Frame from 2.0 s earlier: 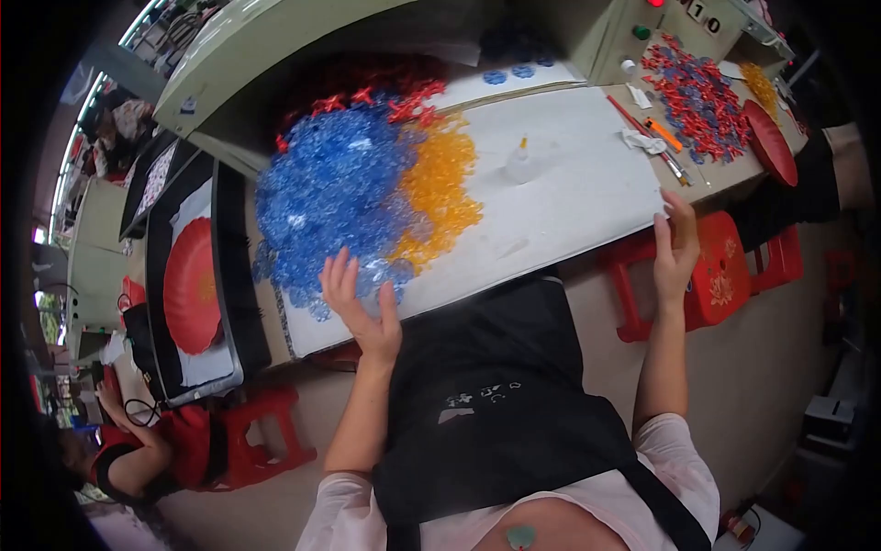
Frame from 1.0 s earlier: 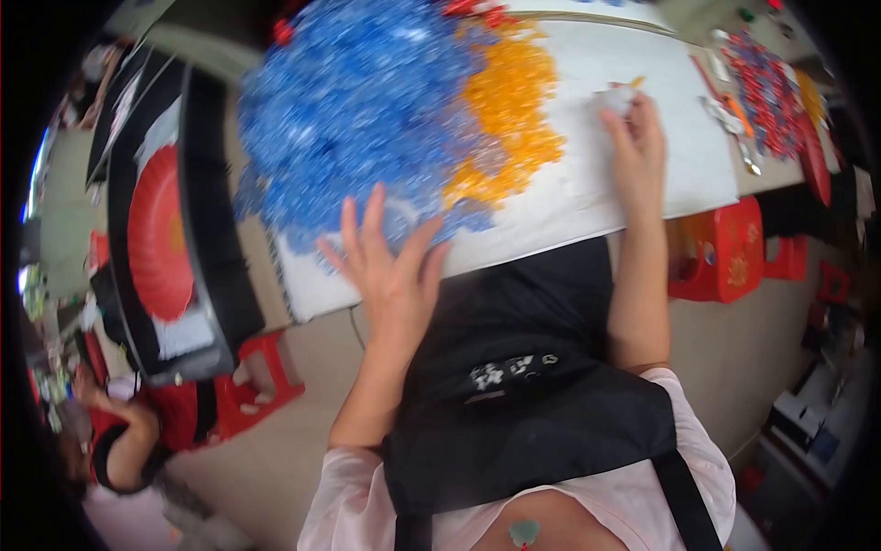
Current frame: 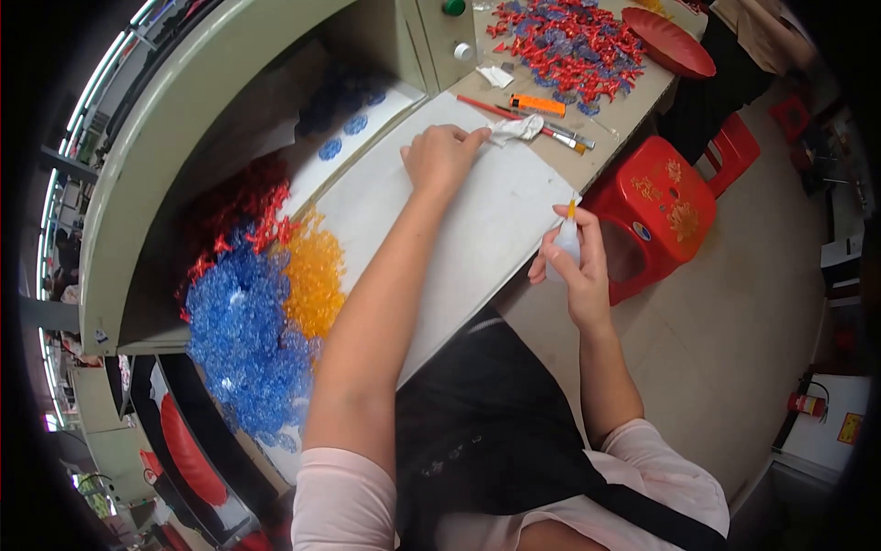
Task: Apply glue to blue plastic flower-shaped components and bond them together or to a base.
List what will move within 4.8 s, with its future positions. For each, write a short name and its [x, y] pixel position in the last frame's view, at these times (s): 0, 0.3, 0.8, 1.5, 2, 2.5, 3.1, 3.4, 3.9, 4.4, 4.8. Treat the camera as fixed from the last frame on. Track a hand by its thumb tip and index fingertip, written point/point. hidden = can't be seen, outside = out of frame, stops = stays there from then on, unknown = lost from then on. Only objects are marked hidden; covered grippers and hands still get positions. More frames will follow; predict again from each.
small glue bottle with yellow nozzle: [564, 245] [561, 228] [537, 251] [527, 266] [541, 280] [553, 282] [466, 300] [422, 349] [369, 354] [398, 345] [405, 352]
crumpled white tissue: [516, 129] [523, 133] [542, 194] [535, 192] [510, 157] [503, 132] [480, 135] stops
blue plastic flower: hidden hidden hidden hidden hidden hidden [341, 388] [341, 388] [349, 389] [365, 398] [365, 398]
left hand: [477, 142]/[465, 151] [506, 146]/[502, 152] [510, 206]/[519, 202] [508, 209]/[509, 215] [491, 165]/[492, 164] [481, 134]/[477, 127] [325, 420]/[310, 407] [357, 414]/[338, 400] [365, 394]/[334, 383] [375, 412]/[340, 400] [373, 412]/[348, 398]
right hand: [552, 242]/[553, 212] [557, 212]/[551, 192] [534, 216]/[520, 219] [520, 223]/[497, 233] [539, 242]/[518, 259] [560, 249]/[535, 256] [458, 292]/[458, 233] [409, 349]/[401, 313] [368, 370]/[350, 321] [394, 358]/[387, 320] [408, 368]/[397, 333]

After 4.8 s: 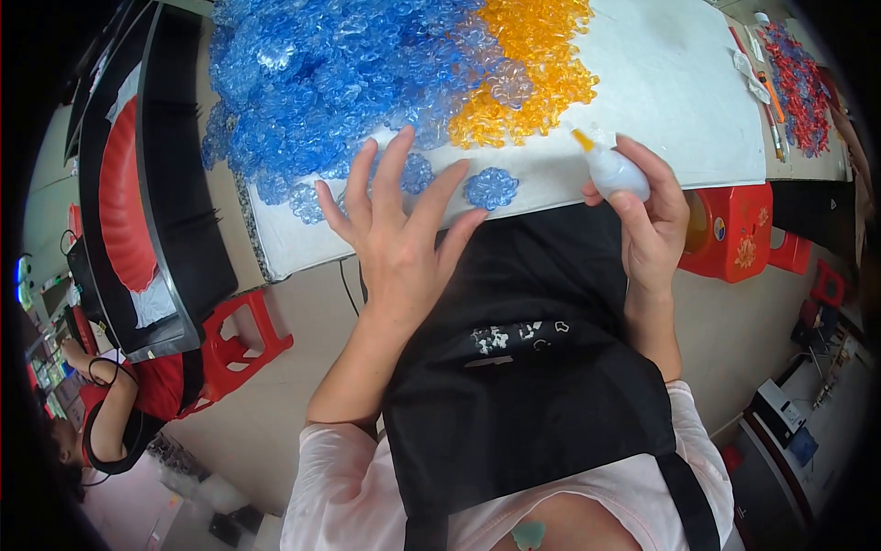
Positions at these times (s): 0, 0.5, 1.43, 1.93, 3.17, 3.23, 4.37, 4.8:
small glue bottle with yellow nozzle: [615, 172] [583, 200] [569, 203] [571, 207] [648, 181] [650, 183] [582, 168] [554, 157]
left hand: [476, 214]/[458, 176] [477, 210]/[468, 180] [478, 207]/[470, 180] [478, 209]/[471, 182] [576, 73]/[571, 72] [579, 71]/[575, 68] [479, 204]/[469, 174] [485, 202]/[474, 178]
right hand: [609, 192]/[613, 144] [562, 219]/[597, 181] [544, 226]/[581, 187] [544, 231]/[579, 190] [618, 185]/[653, 159] [619, 180]/[656, 161] [531, 178]/[534, 169] [517, 169]/[526, 163]

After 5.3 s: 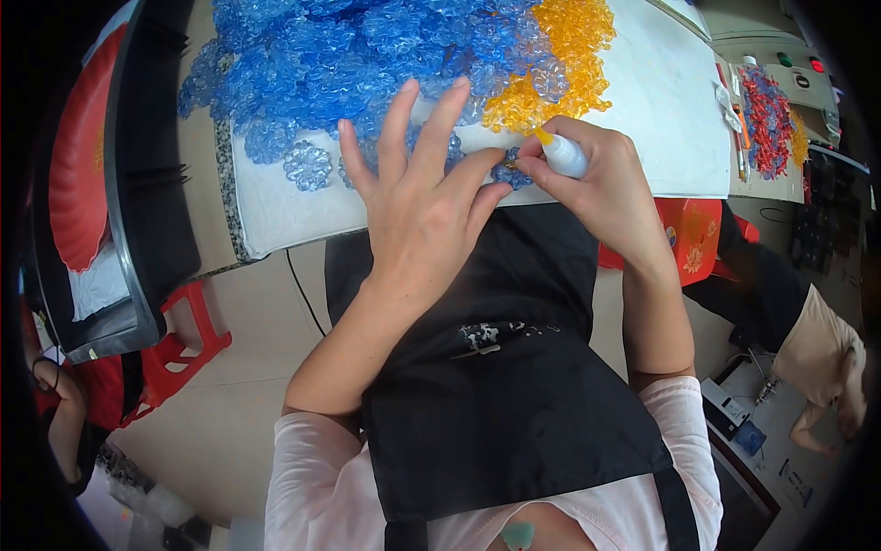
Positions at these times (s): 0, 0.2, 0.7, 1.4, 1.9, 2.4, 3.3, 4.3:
small glue bottle with yellow nozzle: [564, 156] [559, 153] [547, 145] [538, 147] [538, 148] [538, 149] [532, 136] [651, 157]
blue plastic flower: [512, 169] [512, 169] [513, 168] [513, 169] [514, 169] [513, 170] [517, 172] [644, 142]
blue plastic flower: [450, 152] [450, 152] [450, 152] [450, 152] [450, 152] [450, 152] [450, 152] [473, 162]
left hand: [494, 189]/[489, 166] [494, 187]/[487, 166] [495, 186]/[486, 161] [488, 183]/[480, 152] [487, 183]/[477, 148] [494, 183]/[471, 153] [487, 179]/[485, 152] [444, 191]/[464, 157]
right hand: [528, 161]/[538, 152] [525, 159]/[538, 148] [516, 162]/[525, 138] [512, 159]/[524, 138] [513, 158]/[526, 137] [512, 159]/[523, 136] [511, 155]/[516, 128] [634, 152]/[646, 134]

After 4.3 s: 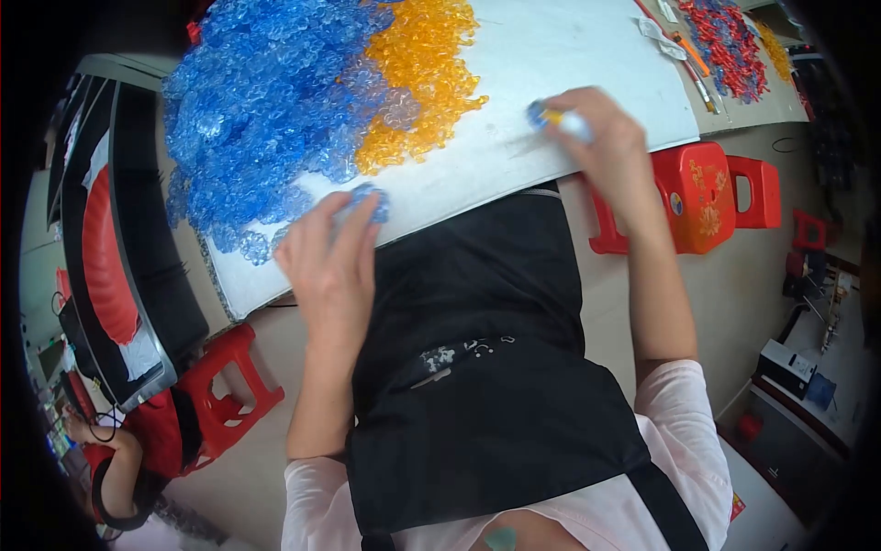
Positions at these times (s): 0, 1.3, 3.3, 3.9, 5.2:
small glue bottle with yellow nozzle: [571, 125] [538, 169] [480, 211] [546, 99] [508, 240]
blue plastic flower: [540, 114] [574, 77] stops
blue plastic flower: [369, 204] [412, 199] [416, 197] [410, 198] [408, 196]
left hand: [368, 233]/[368, 201] [405, 229]/[389, 191] [407, 224]/[394, 191] [403, 226]/[387, 194] [437, 269]/[431, 259]
right hand: [552, 127]/[555, 104] [540, 189]/[547, 147] [456, 239]/[480, 192] [512, 105]/[525, 85] [460, 259]/[457, 244]

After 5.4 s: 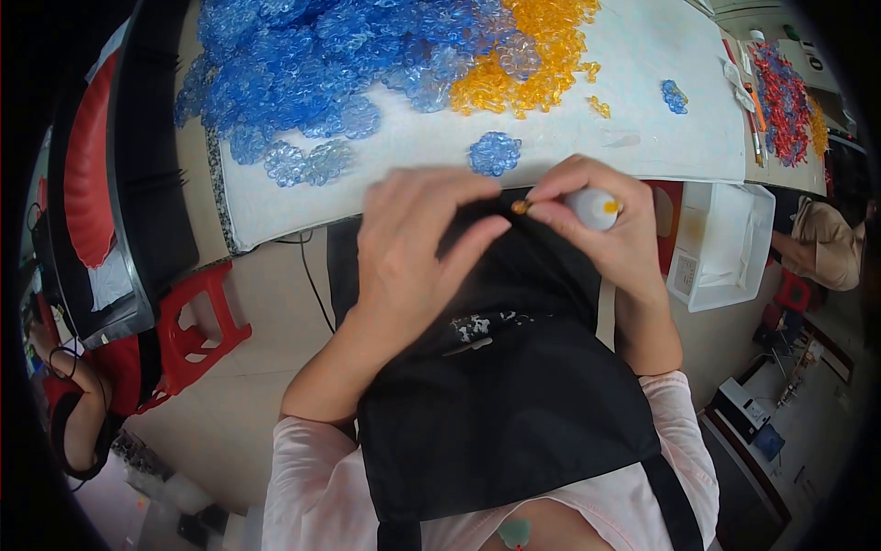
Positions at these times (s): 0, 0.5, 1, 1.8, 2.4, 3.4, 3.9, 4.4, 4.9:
small glue bottle with yellow nozzle: [593, 208] [557, 142] [541, 140] [528, 142] [524, 128] [500, 123] stops
small yellow plastic piece: [520, 208] [498, 154] [489, 151] [488, 154] [490, 149] hidden hidden hidden hidden
left hand: [491, 219]/[483, 185] [480, 184]/[474, 151] [478, 180]/[473, 151] [477, 179]/[471, 150] [477, 174]/[469, 148] [471, 172]/[447, 155] [472, 171]/[463, 141] stops
right hand: [534, 212]/[539, 196] [518, 153]/[526, 144] [507, 147]/[518, 129] [505, 151]/[512, 133] [501, 145]/[502, 120] [493, 138]/[496, 103] stops

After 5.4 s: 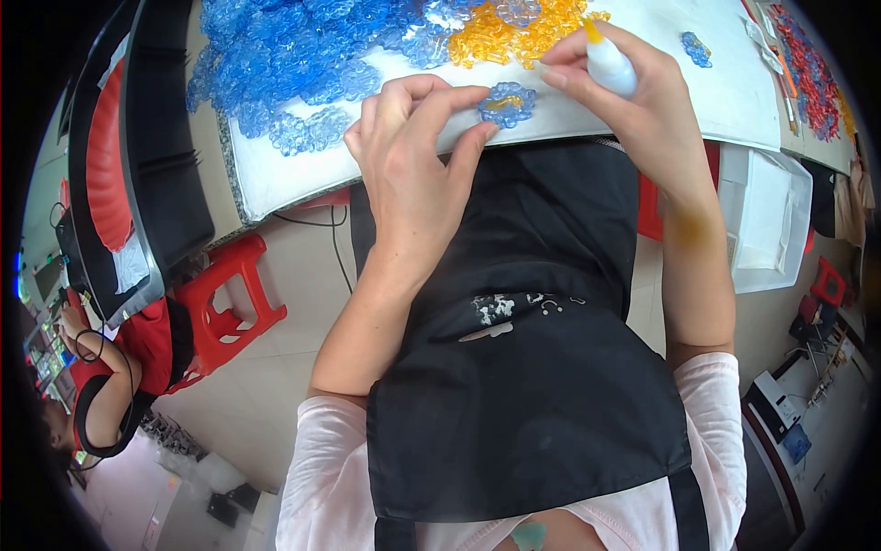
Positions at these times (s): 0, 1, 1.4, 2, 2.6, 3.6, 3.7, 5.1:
small glue bottle with yellow nozzle: [608, 65] [524, 77] [671, 121] [763, 195] [723, 169] [691, 163] [679, 155] hidden
blue plastic flower: [507, 105] [497, 111] [519, 109] [716, 57] stops
blue plastic flower: hidden hidden hidden hidden hidden [510, 107] [493, 109] [492, 107]
small yellow plastic piece: [507, 103] [490, 98] [530, 105] [649, 63] [718, 51] stops
left hand: [484, 134]/[476, 100] [483, 131]/[473, 101] [498, 136]/[500, 101] [697, 53]/[701, 49] outside [511, 121]/[527, 57] [494, 137]/[489, 78] [475, 130]/[472, 93]
right hand: [544, 82]/[550, 67] [500, 93]/[508, 58] [616, 108]/[624, 83] [735, 160]/[740, 151] [679, 141]/[684, 126] [676, 168]/[687, 125] [661, 166]/[663, 117] unknown

